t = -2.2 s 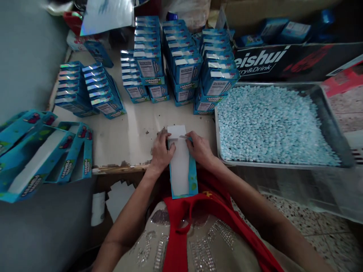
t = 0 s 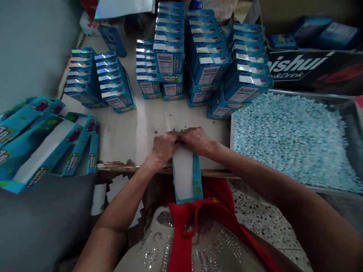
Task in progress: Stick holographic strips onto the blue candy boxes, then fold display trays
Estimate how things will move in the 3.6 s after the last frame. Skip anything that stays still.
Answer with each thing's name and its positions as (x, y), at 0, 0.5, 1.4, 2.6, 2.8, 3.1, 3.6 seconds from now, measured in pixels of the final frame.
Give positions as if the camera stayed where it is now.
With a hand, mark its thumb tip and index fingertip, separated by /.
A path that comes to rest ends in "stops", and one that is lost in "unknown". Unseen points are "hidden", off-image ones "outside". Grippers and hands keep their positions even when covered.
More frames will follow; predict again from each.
blue cardboard display tray with white inside: (187, 172) (181, 148) (178, 151) outside (3, 171) stops
left hand: (178, 142)/(179, 142) (179, 145)/(179, 141) (172, 167)/(168, 167) (50, 184)/(37, 170) (153, 177)/(153, 174) (141, 157)/(142, 157) (123, 153)/(125, 150)
right hand: (182, 142)/(182, 142) (201, 136)/(199, 131) unknown

